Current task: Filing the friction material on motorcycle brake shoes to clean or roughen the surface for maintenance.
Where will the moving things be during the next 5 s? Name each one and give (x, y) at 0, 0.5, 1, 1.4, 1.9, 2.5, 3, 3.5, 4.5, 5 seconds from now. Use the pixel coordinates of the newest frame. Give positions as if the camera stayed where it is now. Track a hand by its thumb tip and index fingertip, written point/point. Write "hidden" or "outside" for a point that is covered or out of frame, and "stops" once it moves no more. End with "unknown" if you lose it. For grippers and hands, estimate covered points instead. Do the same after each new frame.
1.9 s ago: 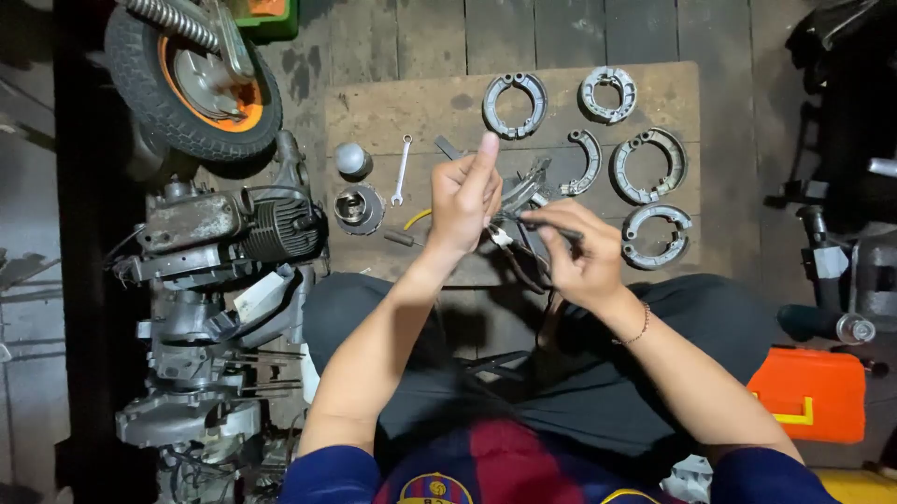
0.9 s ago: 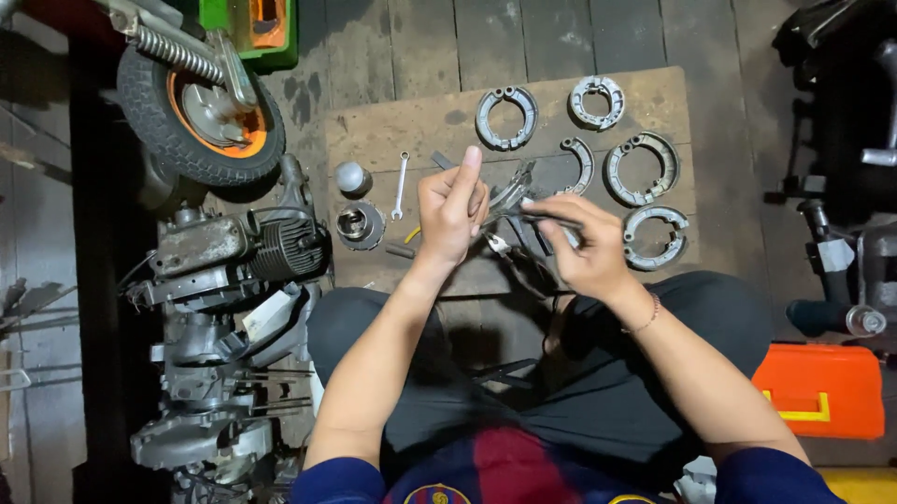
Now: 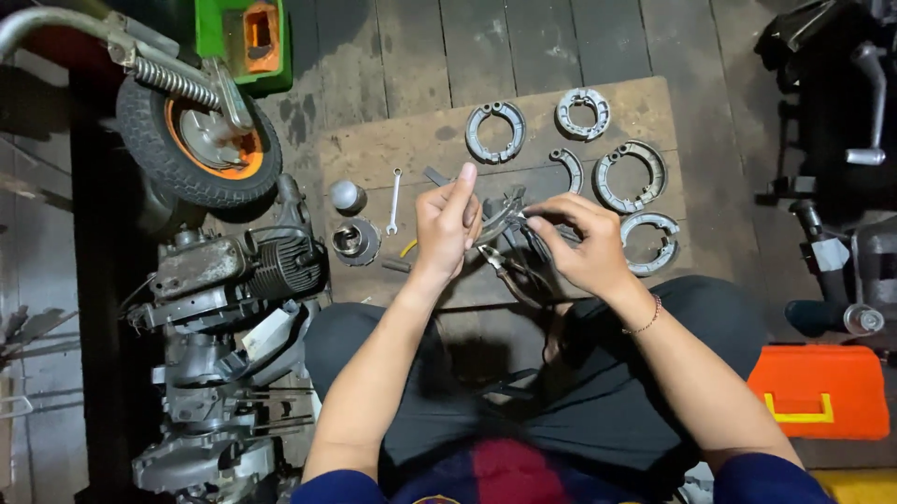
small folded piece of dark sandpaper: (544, 220) (540, 218) (524, 234) (531, 210) (527, 206) (510, 229) (506, 231) (506, 234) (510, 223) (513, 222)
left hand: (466, 169)/(466, 227) (471, 169)/(471, 226) (492, 178)/(481, 237) (494, 177)/(482, 235) (484, 173)/(477, 229) (476, 169)/(472, 227) (468, 168)/(468, 223) (471, 176)/(467, 235) (471, 187)/(465, 246) (463, 178)/(463, 236)
right hand: (532, 215)/(529, 213) (526, 227)/(531, 216) (515, 242)/(522, 236) (530, 214)/(538, 216) (524, 204)/(534, 205) (508, 234)/(515, 237) (509, 233)/(514, 241) (507, 236)/(514, 244) (507, 228)/(521, 236) (518, 227)/(524, 239)

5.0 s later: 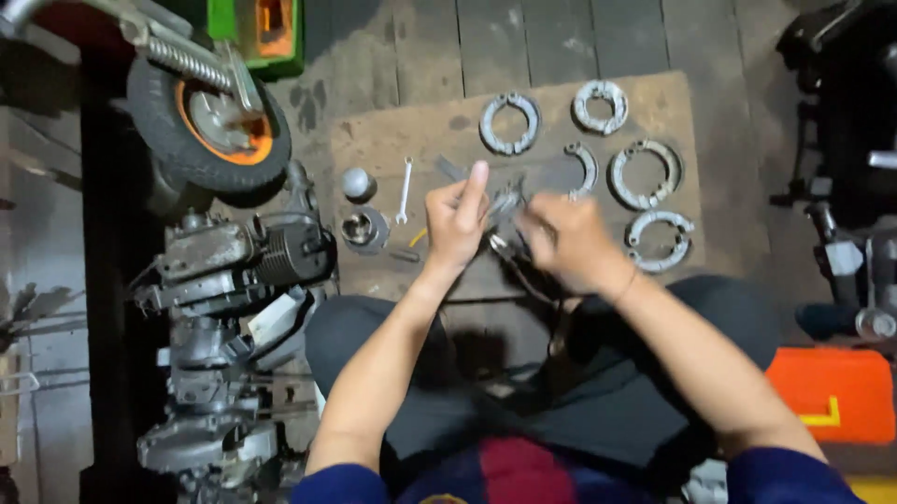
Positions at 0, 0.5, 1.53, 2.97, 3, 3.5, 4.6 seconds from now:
single curved brake shoe: (498, 204) (493, 201) (499, 209) (500, 215) (499, 223) (506, 209) (486, 206)
left hand: (476, 166)/(473, 226) (488, 165)/(478, 220) (483, 162)/(486, 205) (462, 165)/(462, 221) (461, 165)/(461, 220) (478, 169)/(472, 225) (482, 166)/(477, 219)
right hand: (529, 218)/(535, 230) (525, 206)/(533, 215) (529, 221)/(535, 224) (528, 215)/(539, 224) (539, 206)/(550, 214) (530, 207)/(542, 212) (534, 214)/(535, 213)

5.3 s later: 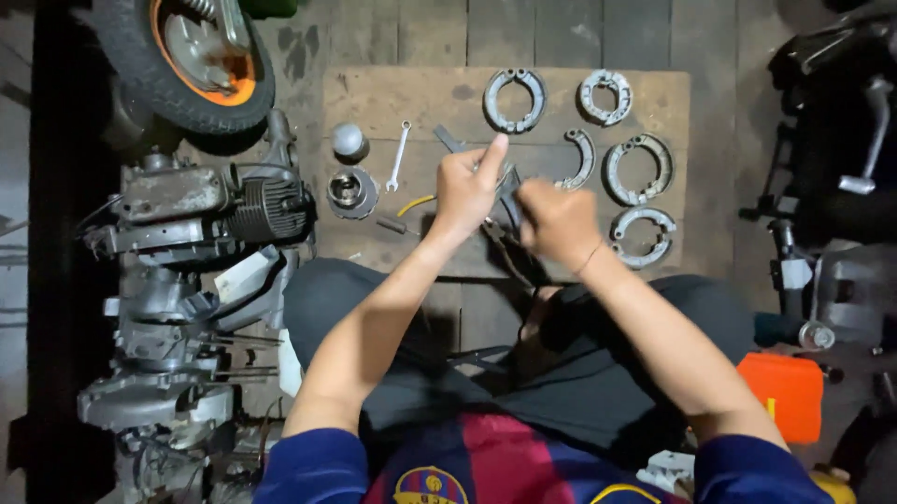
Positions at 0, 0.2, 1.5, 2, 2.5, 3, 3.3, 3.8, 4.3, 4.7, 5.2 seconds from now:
single curved brake shoe: (502, 179) (514, 197) (501, 190) (504, 187) (501, 183) (509, 190) (511, 182) (500, 184) (508, 188) (507, 182) (505, 202)
small folded piece of dark sandpaper: (521, 200) (538, 201) (524, 202) (536, 195) (615, 141) (553, 182) (542, 196) (537, 190) (544, 199) (548, 177) (538, 219)
left hand: (502, 146)/(497, 190) (504, 149)/(492, 195) (498, 146)/(490, 198) (504, 146)/(490, 200) (491, 137)/(482, 195) (506, 146)/(489, 205) (512, 150)/(494, 211) (496, 139)/(486, 198) stops
right hand: (521, 232)/(521, 229) (534, 210)/(537, 208) (536, 207)/(538, 207) (533, 194)/(540, 202) (609, 136)/(616, 147) (544, 171)/(550, 183) (545, 182)/(548, 194) (525, 194)/(533, 209) (545, 170)/(553, 185) (540, 186)/(547, 200) (522, 219)/(530, 235)

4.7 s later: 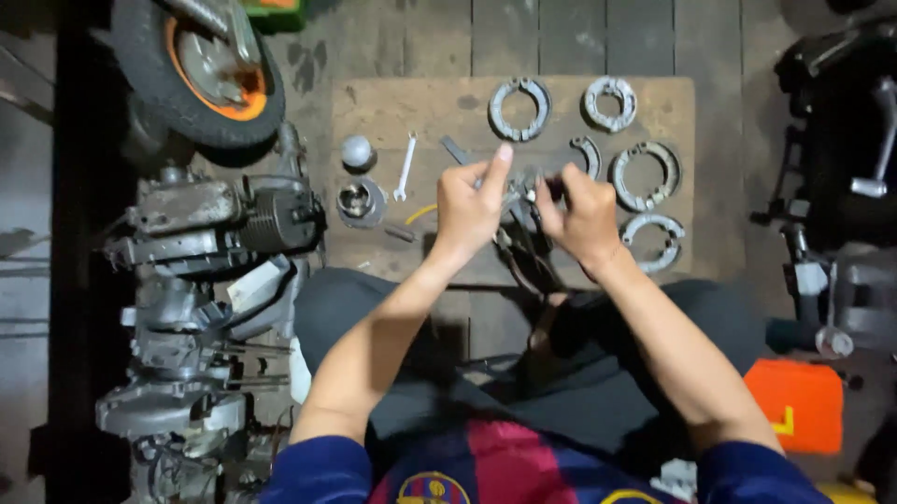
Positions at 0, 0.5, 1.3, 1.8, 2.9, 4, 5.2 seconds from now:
single curved brake shoe: (510, 190) (509, 210) (511, 191) (514, 197) (518, 199) (516, 203) (500, 192)
small folded piece of dark sandpaper: (552, 185) (543, 226) (547, 201) (562, 181) (556, 203) (630, 165) (497, 236)
left hand: (509, 160)/(496, 215) (502, 159)/(493, 213) (509, 159)/(498, 217) (506, 161)/(487, 218) (507, 165)/(489, 224) (496, 164)/(477, 226) (471, 141)/(455, 203)
right hand: (545, 193)/(552, 207) (527, 227)/(536, 242) (532, 211)/(544, 229) (556, 182)/(566, 202) (554, 185)/(562, 204) (619, 155)/(627, 171) (500, 256)/(508, 231)

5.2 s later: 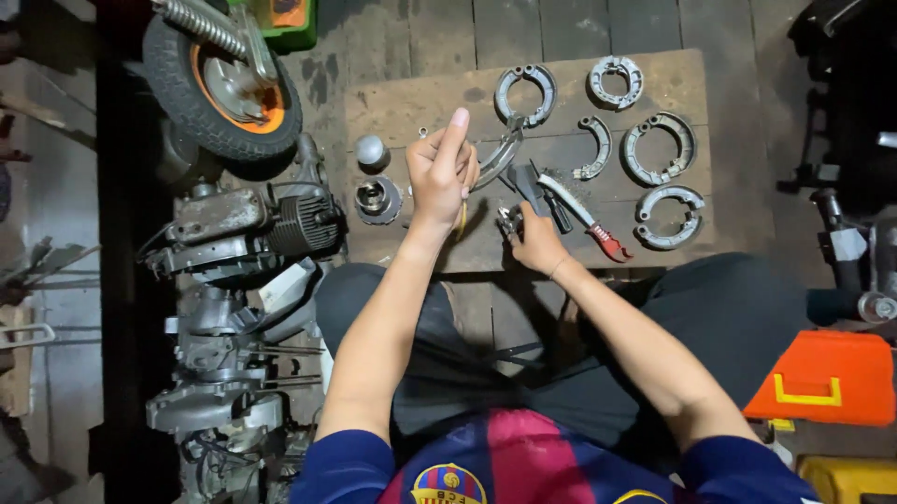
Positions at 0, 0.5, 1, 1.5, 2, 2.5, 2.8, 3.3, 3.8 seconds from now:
single curved brake shoe: (492, 164) (506, 163) (497, 170) (471, 174) (460, 172) (435, 177) (442, 170) (448, 173) (415, 159)
small folded piece of dark sandpaper: (510, 221) (492, 251) (498, 236) (497, 258) (478, 253) (451, 219) (447, 213) hidden hidden
combination pliers with dark handles: (516, 228) (516, 228) (516, 228) (516, 228) (516, 228) (516, 228) (516, 228) (525, 220) (513, 256)
left hand: (460, 118)/(451, 179) (467, 120)/(458, 183) (461, 135)/(454, 195) (426, 129)/(431, 181) (414, 138)/(426, 188) (378, 147)/(397, 197) (380, 144)/(398, 191) (400, 144)/(411, 193) (357, 134)/(380, 183)
right hand: (514, 240)/(520, 215) (506, 262)/(508, 255) (511, 241)/(516, 239) (510, 271)/(516, 255) (477, 258)/(485, 255) (457, 223)/(464, 209) (442, 225)/(459, 203) (520, 254)/(549, 227) (517, 266)/(538, 271)

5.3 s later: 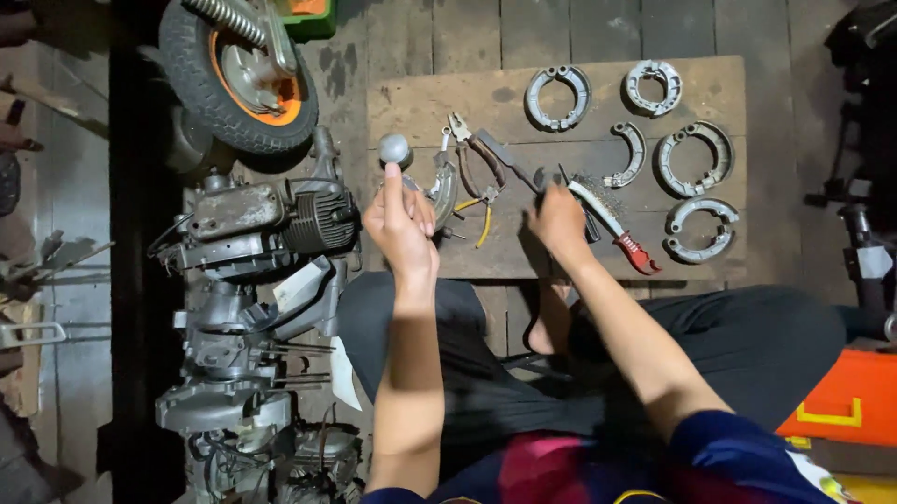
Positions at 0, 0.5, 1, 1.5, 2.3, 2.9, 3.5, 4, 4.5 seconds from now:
single curved brake shoe: (443, 192) (453, 190) (452, 188) (444, 186) (549, 224) (539, 232) (520, 222) (521, 229) (539, 234)
black flat-headed scraper tool: (542, 186) (546, 202) (536, 195) (482, 129) (497, 143) stops
wire brush with red and white handle: (611, 224) (611, 224) (611, 224) (611, 224) (599, 213) (611, 213) (592, 224) (555, 248) (562, 248)
left hand: (382, 171)/(407, 221) (398, 166)/(420, 216) (402, 169)/(423, 218) (391, 160)/(412, 213) (525, 179)/(534, 224) (549, 242)/(528, 219) (537, 240)/(514, 239) (530, 242)/(519, 236) (528, 239)/(516, 240)
right hand: (538, 222)/(554, 206) (549, 245)/(564, 228) (537, 222)/(540, 218) (495, 196)/(502, 184) (602, 232)/(624, 225) (610, 231)/(615, 235) (592, 247)/(597, 256) (573, 263)/(579, 275) (564, 263)/(575, 277)

